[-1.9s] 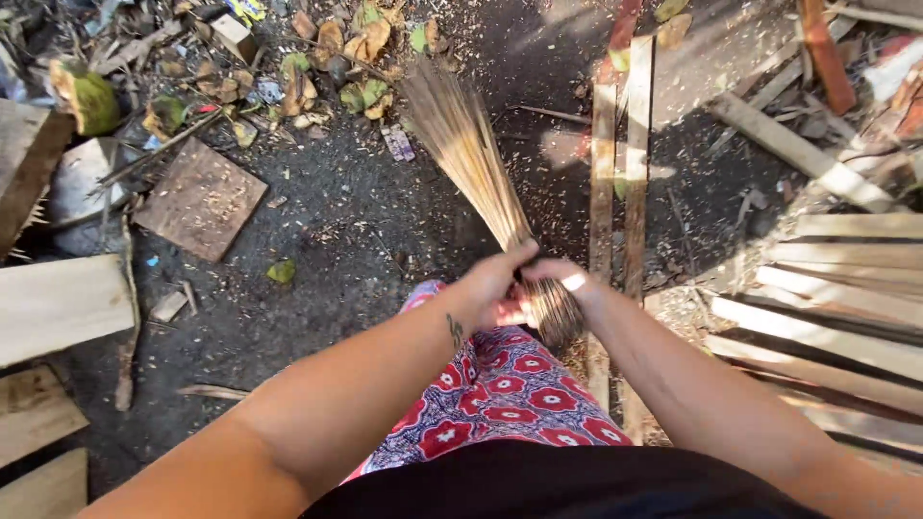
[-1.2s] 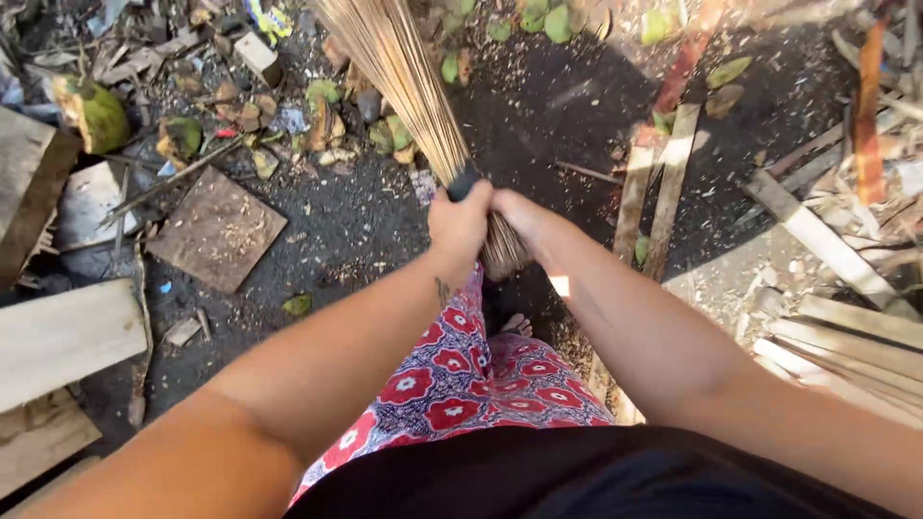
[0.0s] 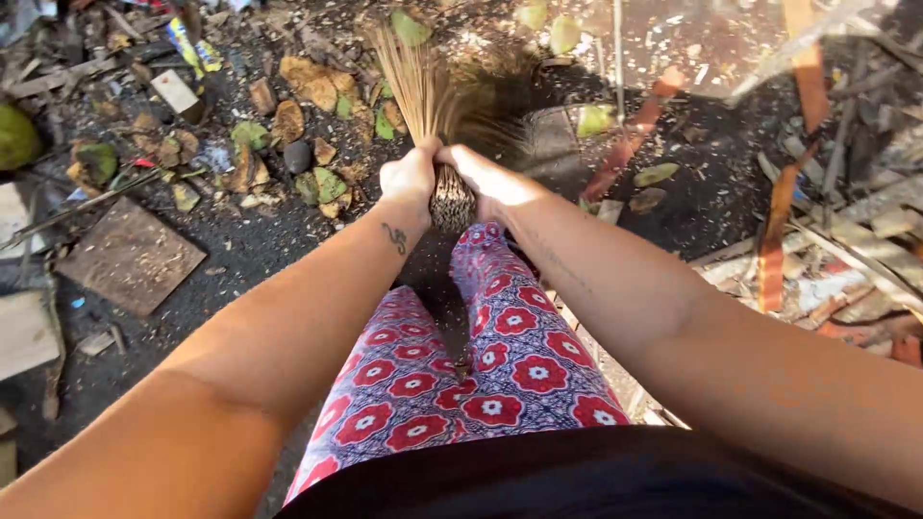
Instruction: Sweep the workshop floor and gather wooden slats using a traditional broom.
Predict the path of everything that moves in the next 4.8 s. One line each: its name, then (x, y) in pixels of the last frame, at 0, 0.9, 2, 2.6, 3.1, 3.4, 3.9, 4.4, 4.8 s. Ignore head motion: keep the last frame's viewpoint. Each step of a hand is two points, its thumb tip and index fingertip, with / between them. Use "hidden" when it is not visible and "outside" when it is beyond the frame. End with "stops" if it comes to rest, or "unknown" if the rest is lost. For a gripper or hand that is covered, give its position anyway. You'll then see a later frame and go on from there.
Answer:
stick broom with dark binding: (427, 123) (543, 76) (730, 105) outside (425, 47) (398, 376) (353, 280) (316, 194) (317, 176)
left hand: (438, 144)/(441, 162) (611, 152)/(539, 122) (537, 120)/(538, 141) (451, 119)/(470, 136) (417, 175)/(437, 182) (433, 335)/(455, 325) (398, 325)/(388, 304) (349, 190)/(363, 187) (390, 167)/(378, 170)
right hand: (433, 158)/(422, 175) (577, 155)/(560, 165) (684, 97)/(678, 104) (570, 51)/(572, 60) (457, 149)/(458, 148) (412, 355)/(414, 369) (408, 323)/(409, 322) (361, 203)/(362, 218) (422, 184)/(422, 206)

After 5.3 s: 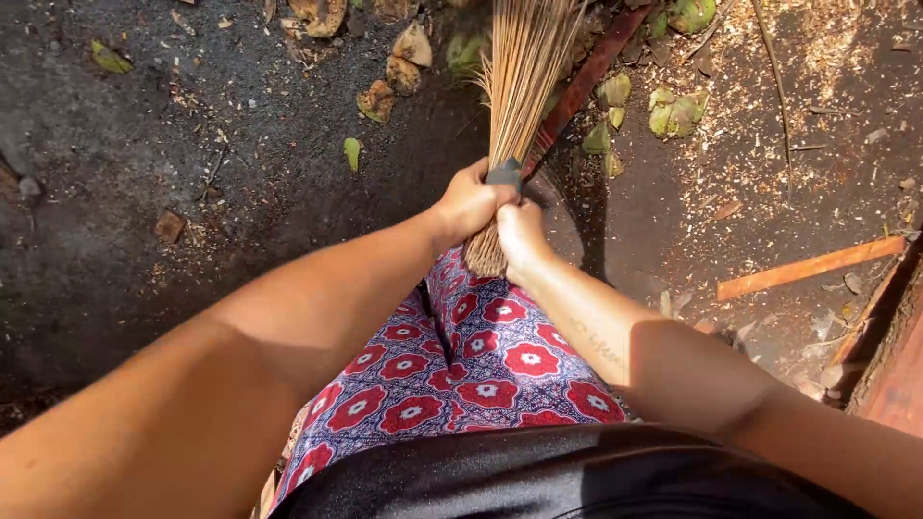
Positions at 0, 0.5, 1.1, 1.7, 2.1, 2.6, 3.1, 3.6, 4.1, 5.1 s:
stick broom with dark binding: (515, 123) (412, 218) (309, 130) outside (18, 160) outside outside outside outside outside
left hand: (514, 194)/(520, 169) (450, 217)/(465, 222) (357, 196)/(354, 177) (126, 99)/(96, 25) (13, 135)/(53, 140) outside outside outside outside outside
right hand: (500, 204)/(491, 192) (431, 222)/(417, 237) (355, 215)/(354, 220) (160, 118)/(167, 96) (66, 152)/(83, 177) outside outside outside outside outside

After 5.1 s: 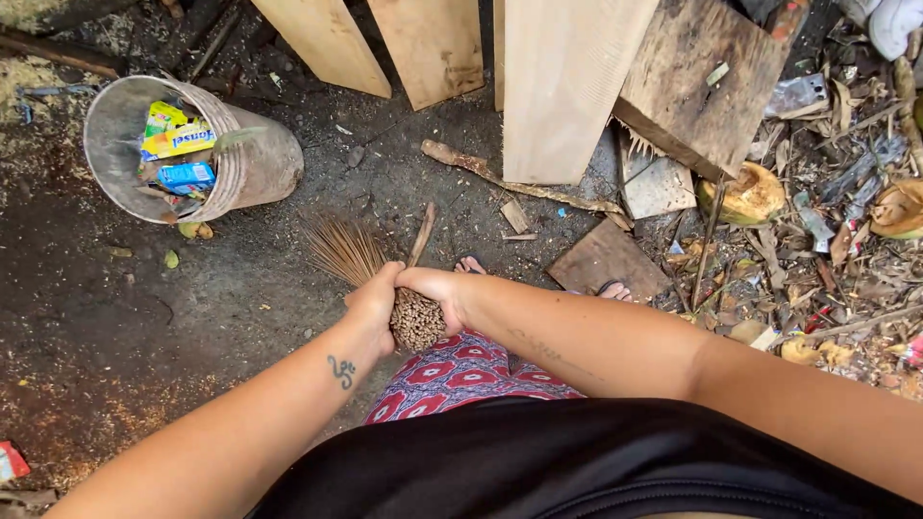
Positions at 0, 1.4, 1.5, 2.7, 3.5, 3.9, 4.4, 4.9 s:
stick broom with dark binding: (372, 274) (516, 269) (543, 261) (655, 325) outside (764, 517) outside outside
left hand: (397, 261)/(378, 290) (486, 188)/(491, 198) (497, 197)/(501, 205) (555, 264)/(556, 277) (830, 459)/(799, 452) outside outside outside
right hand: (391, 284)/(379, 310) (523, 262)/(515, 279) (559, 251)/(549, 269) (667, 369)/(642, 376) outside outside outside outside

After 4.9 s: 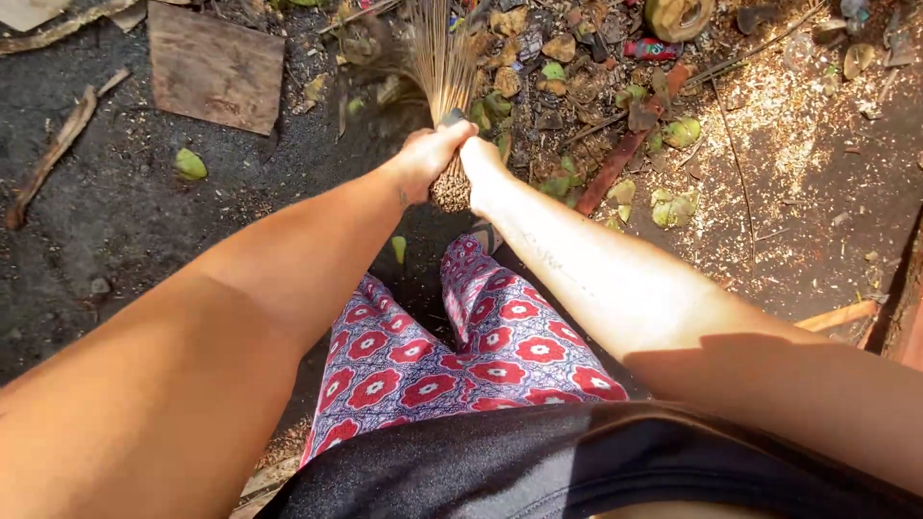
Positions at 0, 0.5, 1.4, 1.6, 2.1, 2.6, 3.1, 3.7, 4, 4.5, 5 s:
stick broom with dark binding: (448, 94) (453, 239) (569, 124) (562, 134) (526, 100) (469, 214) (497, 172) (643, 111) (617, 252) (680, 174) (640, 144)
left hand: (473, 126)/(475, 143) (501, 222)/(512, 237) (588, 163)/(577, 182) (568, 207)/(553, 196) (545, 141)/(543, 154) (515, 211)/(507, 231) (541, 213)/(507, 225) (668, 185)/(602, 179) (643, 224)/(626, 253) (687, 285)/(626, 228) (658, 204)/(617, 196)
right hand: (451, 125)/(435, 132) (478, 243)/(466, 259) (565, 168)/(548, 178) (543, 203)/(529, 213) (526, 163)/(509, 177) (494, 230)/(486, 247) (521, 216)/(509, 234) (627, 178)/(603, 188) (684, 207)/(633, 217) (697, 236)/(658, 237) (634, 187)/(615, 188)

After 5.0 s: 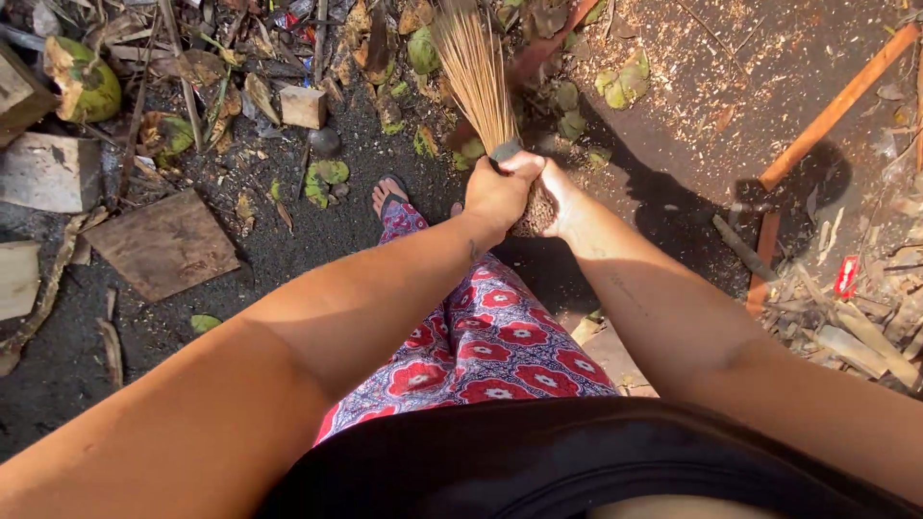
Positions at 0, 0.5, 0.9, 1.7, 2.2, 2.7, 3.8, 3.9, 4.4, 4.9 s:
stick broom with dark binding: (490, 118) (458, 197) (419, 68) (585, 69) (679, 125) (651, 88) (792, 10) (762, 24) outside (859, 31)
long dark red wooden slat: (537, 61) outside outside outside outside outside outside outside outside outside
left hand: (540, 167)/(507, 172) (472, 193)/(474, 211) (464, 192)/(407, 142) (580, 173)/(555, 156) (721, 194)/(668, 206) (702, 134)/(627, 151) (780, 55)/(720, 80) (771, 20)/(752, 57) outside/(758, 16) (890, 21)/(840, 64)
right hand: (510, 162)/(495, 174) (450, 189)/(422, 194) (437, 172)/(418, 181) (554, 159)/(539, 164) (705, 197)/(672, 206) (654, 131)/(640, 156) (752, 54)/(723, 56) (738, 29)/(706, 34) (778, 10)/(754, 30) (868, 24)/(836, 43)

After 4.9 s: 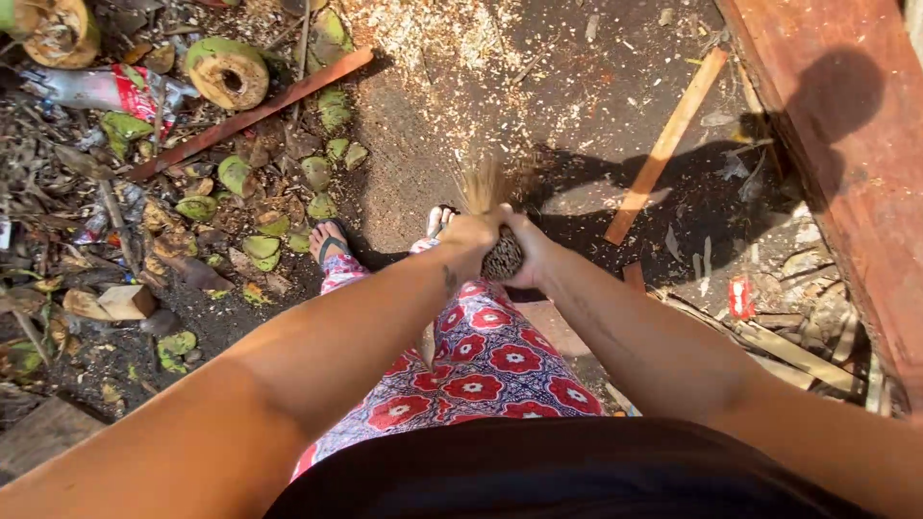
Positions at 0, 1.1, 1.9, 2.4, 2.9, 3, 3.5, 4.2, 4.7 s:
stick broom with dark binding: (490, 213) (477, 101) outside outside outside outside outside outside (367, 188)
left hand: (506, 206)/(496, 234) (455, 126)/(453, 143) (345, 1)/(364, 39) outside outside outside outside outside (396, 138)/(435, 121)
right hand: (492, 209)/(471, 229) (537, 145)/(530, 163) (557, 18)/(523, 55) outside outside outside outside outside (427, 181)/(445, 202)

